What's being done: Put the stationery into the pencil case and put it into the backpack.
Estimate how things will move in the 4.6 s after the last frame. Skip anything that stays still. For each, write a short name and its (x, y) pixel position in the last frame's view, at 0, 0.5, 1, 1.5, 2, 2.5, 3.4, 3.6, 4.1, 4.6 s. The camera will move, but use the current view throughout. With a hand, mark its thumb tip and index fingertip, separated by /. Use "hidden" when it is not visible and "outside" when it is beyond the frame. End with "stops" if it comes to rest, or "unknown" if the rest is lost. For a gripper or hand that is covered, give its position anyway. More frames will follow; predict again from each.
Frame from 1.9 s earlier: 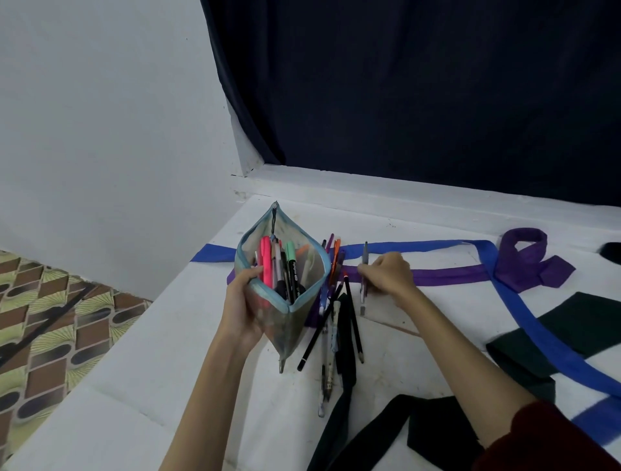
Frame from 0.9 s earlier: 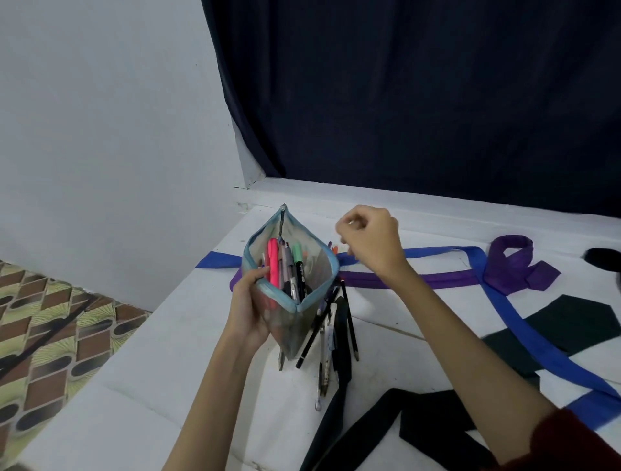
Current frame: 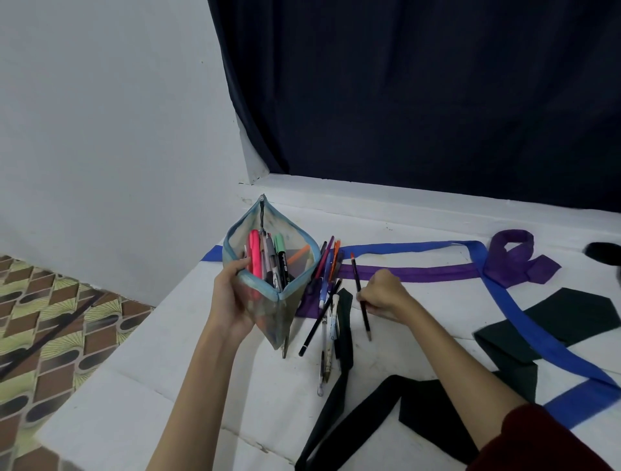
mesh pencil case with light blue zipper: (270, 272) (250, 263) (259, 269) (272, 266) (345, 281) (345, 280) (331, 278) (284, 270) (253, 281) (296, 278)
black pencil with red end: (361, 296) (323, 321) (314, 328) (373, 254) (365, 258) (358, 261) (327, 252) (277, 248) hidden hidden
plain black pencil: (320, 318) (318, 322) (311, 327) (374, 248) (389, 235) (375, 243) hidden hidden hidden hidden
pale patterned pencil: (331, 340) (331, 340) (331, 340) (331, 340) (331, 340) (331, 340) (331, 340) (331, 340) (317, 334) (345, 222)
left hand: (256, 261)/(268, 251) (235, 252)/(246, 241) (244, 256)/(254, 248) (257, 253)/(266, 244) (331, 262)/(345, 257) (332, 257)/(345, 250) (317, 259)/(328, 254) (267, 254)/(285, 247) (237, 266)/(256, 261) (279, 262)/(288, 251)
right hand: (360, 297)/(365, 296) (342, 287)/(331, 291) (327, 299)/(319, 305) (390, 253)/(373, 244) (366, 243)/(346, 243) (350, 246)/(329, 241) (347, 229)/(325, 227) (354, 221)/(343, 210) (334, 313)/(322, 315) (349, 230)/(352, 236)

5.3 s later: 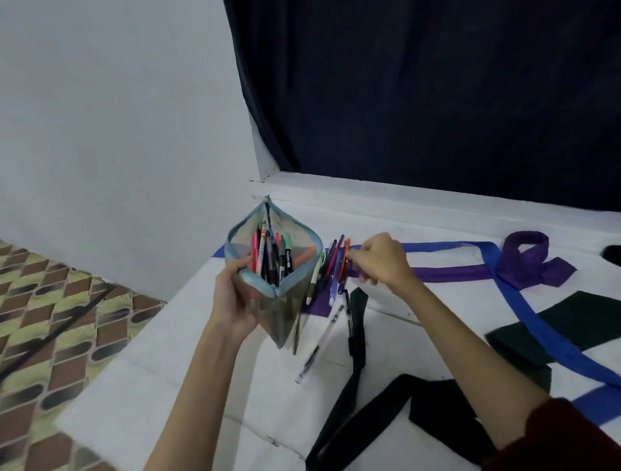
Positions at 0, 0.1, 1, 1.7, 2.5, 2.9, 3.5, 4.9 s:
mesh pencil case with light blue zipper: (274, 273) (263, 273) (322, 283) (248, 284) (299, 281) (312, 268) (304, 228) (320, 237)
pale patterned pencil: (261, 251) (251, 251) (318, 255) (240, 265) (293, 256) (310, 242) (303, 193) (308, 200)
clear white pen: (320, 343) (320, 344) (341, 247) hidden hidden hidden hidden hidden
slim gray-brown pen: (297, 332) (297, 332) (297, 332) (297, 332) (333, 205) (317, 239) hidden hidden
orange pen: (344, 258) (344, 258) (344, 258) (344, 258) (344, 258) (344, 258) (344, 258) (353, 169)
purple and gray pen: hidden hidden hidden hidden hidden hidden (348, 266) (384, 167)
left hand: (258, 261)/(275, 252) (247, 261)/(267, 253) (309, 267)/(321, 260) (235, 274)/(254, 268) (283, 267)/(302, 259) (304, 248)/(320, 252) (290, 218)/(304, 208) (304, 224)/(314, 217)
right hand: (353, 252)/(358, 270) (343, 293)/(350, 308) (337, 239)/(329, 237) (314, 280)/(319, 289) (333, 219)/(319, 220) (321, 239)/(301, 244) (353, 246)/(366, 256) (360, 161)/(360, 168)

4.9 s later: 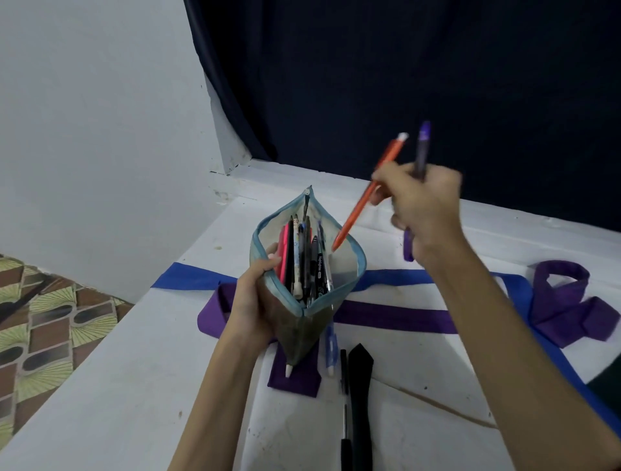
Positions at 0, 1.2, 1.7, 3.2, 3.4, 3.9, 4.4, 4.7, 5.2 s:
mesh pencil case with light blue zipper: (307, 275) (236, 264) (252, 267) (292, 277) (294, 278) (309, 283) (317, 276) stops
pale patterned pencil: (296, 255) (230, 250) (245, 252) (285, 250) (285, 250) (295, 251) (306, 252) hidden hidden
orange pen: (369, 192) (251, 240) (267, 247) hidden hidden hidden (332, 259) stops
purple and gray pen: (417, 189) (237, 246) (252, 250) (292, 239) (298, 243) (311, 255) (327, 269) (324, 265) (316, 259)
light blue pen: (331, 348) (331, 348) (346, 300) (333, 244) (329, 246) (345, 247) (363, 189) (359, 201) (353, 207)
pink and purple pencil: (323, 295) (323, 295) (323, 295) (301, 239) (296, 244) (305, 246) (319, 245) (308, 250) (308, 249)
left hand: (284, 260)/(297, 241) (216, 258)/(240, 240) (232, 255)/(252, 242) (274, 262)/(286, 239) (278, 263)/(286, 236) (294, 269)/(312, 253) (302, 274)/(323, 255) (295, 265)/(317, 238) (298, 264)/(319, 244)
right hand: (374, 173)/(376, 185) (339, 243)/(341, 252) (340, 271)/(345, 283) (298, 238)/(305, 245) (295, 247)/(303, 252) (301, 243)/(313, 249) (341, 180)/(342, 179) (311, 190)/(329, 189) (305, 195)/(333, 180)

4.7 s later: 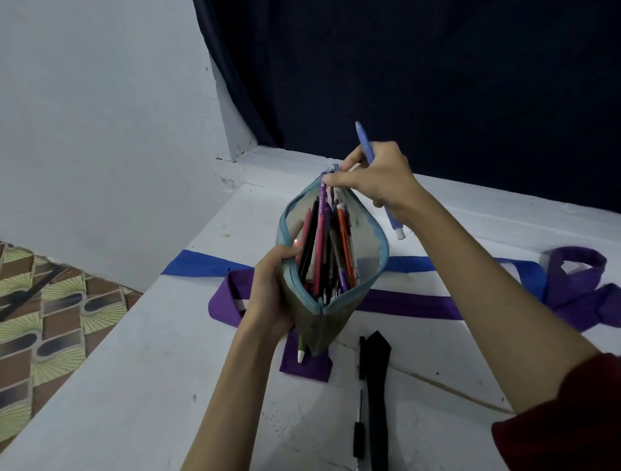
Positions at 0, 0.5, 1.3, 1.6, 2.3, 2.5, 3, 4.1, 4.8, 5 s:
mesh pencil case with light blue zipper: (330, 262) (333, 262) (360, 284) (356, 307) (231, 301) (238, 299) (307, 301) (495, 417) (341, 358) (316, 366)
orange pen: (346, 245) (346, 243) (377, 263) (389, 313) (243, 266) (254, 267) (322, 275) (515, 376) (357, 317) (333, 328)
purple and gray pen: (337, 251) (329, 245) hidden hidden (228, 273) (236, 273) (305, 280) hidden hidden hidden
light blue pen: (379, 181) (372, 186) (425, 205) (378, 298) (249, 288) (256, 286) (326, 295) (559, 465) (376, 370) (348, 376)
pink and purple pencil: (319, 236) (319, 235) (350, 259) (351, 278) (216, 279) (224, 277) (295, 279) (504, 374) (336, 329) (310, 329)
clear pen with black grip: hidden hidden hidden hidden (323, 281) (322, 278) (440, 195) hidden hidden hidden
left hand: (307, 251)/(328, 224) (310, 249)/(331, 229) (348, 275)/(340, 242) (340, 296)/(334, 260) (210, 287)/(224, 269) (217, 285)/(232, 269) (288, 303)/(297, 267) (521, 445)/(473, 332) (339, 362)/(324, 300) (317, 370)/(304, 304)
right hand: (322, 174)/(340, 173) (317, 180)/(344, 164) (384, 168)/(385, 173) (353, 252)/(350, 226) (318, 286)/(340, 300) (310, 279)/(332, 294) (421, 203)/(416, 219) (528, 353)/(531, 381) (386, 289)/(404, 310) (376, 282)/(364, 316)

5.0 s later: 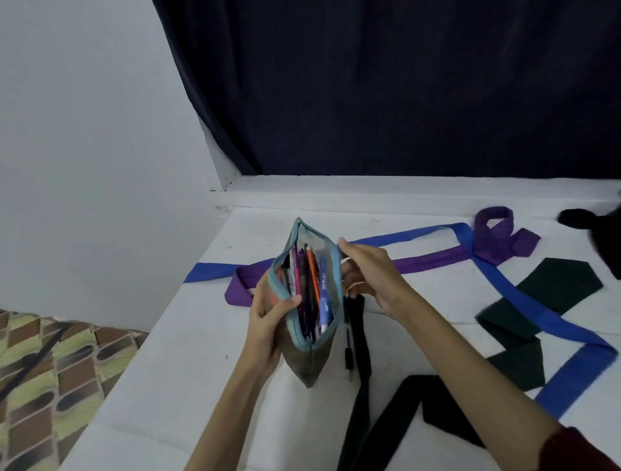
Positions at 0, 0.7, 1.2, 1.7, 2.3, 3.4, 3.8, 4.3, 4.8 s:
mesh pencil case with light blue zipper: (307, 302) (305, 300) (291, 303) (297, 305) (291, 307) (239, 304) (227, 298) (256, 294) (257, 296)
orange pen: (313, 276) (312, 278) (300, 283) (306, 290) (300, 294) (249, 286) (236, 280) (265, 278) (260, 261)
light blue pen: (324, 293) (324, 299) (310, 302) (315, 305) (311, 303) (259, 294) (246, 286) (275, 281) (275, 289)
pink and purple pencil: (297, 273) (296, 270) (283, 275) (287, 278) (282, 278) (230, 277) (216, 271) (246, 267) (246, 268)
black capped pen: (348, 342) (348, 342) (348, 342) (348, 342) (347, 328) (234, 296) (222, 289) hidden hidden
white and green pen: (300, 285) (300, 285) (300, 285) (300, 285) (300, 285) (300, 285) (301, 284) (274, 255) (263, 287)
left hand: (307, 300)/(294, 268) (308, 299)/(287, 258) (290, 307)/(278, 269) (296, 311)/(282, 271) (288, 310)/(275, 273) (236, 307)/(222, 273) (223, 299)/(209, 267) (253, 293)/(239, 262) (253, 298)/(238, 265)
right hand: (336, 240)/(332, 264) (333, 263)/(335, 281) (320, 264)/(319, 277) (327, 260)/(323, 271) (338, 308)/(349, 311) (308, 263)/(315, 276) (297, 285)/(306, 281) (270, 251)/(280, 245) (273, 240)/(279, 252)

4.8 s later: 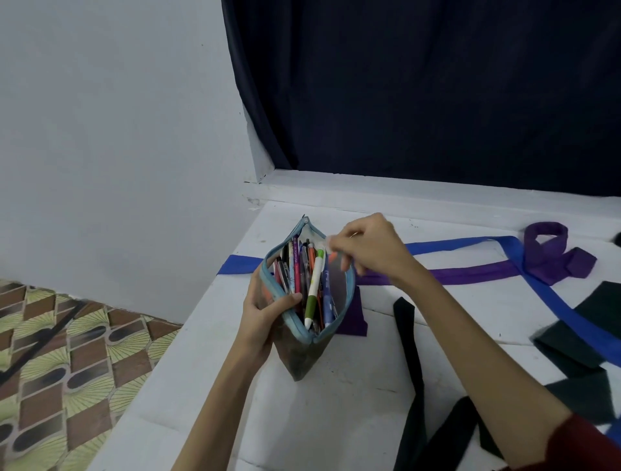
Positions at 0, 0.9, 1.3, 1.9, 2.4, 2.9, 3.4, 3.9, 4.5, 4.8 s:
mesh pencil case with light blue zipper: (307, 296) (301, 287) (408, 294) (528, 331) outside outside outside outside outside outside
orange pen: (311, 260) (306, 248) hidden hidden hidden hidden hidden hidden hidden hidden
light blue pen: (326, 291) (321, 285) (403, 302) (562, 334) outside outside outside outside outside outside
pink and purple pencil: (297, 266) (291, 257) (406, 259) (527, 281) hidden hidden hidden hidden hidden hidden
white and green pen: (314, 287) (308, 278) (424, 293) (551, 323) outside outside outside outside outside outside
orange highlighter: hidden (391, 207) (436, 280) (543, 299) outside outside outside outside outside outside
left hand: (305, 299)/(287, 262) (299, 289)/(281, 253) (414, 295)/(393, 253) (545, 335)/(515, 278) outside outside outside outside outside outside
right hand: (328, 239)/(333, 253) (389, 203)/(388, 213) (418, 264)/(434, 282) (563, 294)/(560, 302) outside outside outside outside outside outside

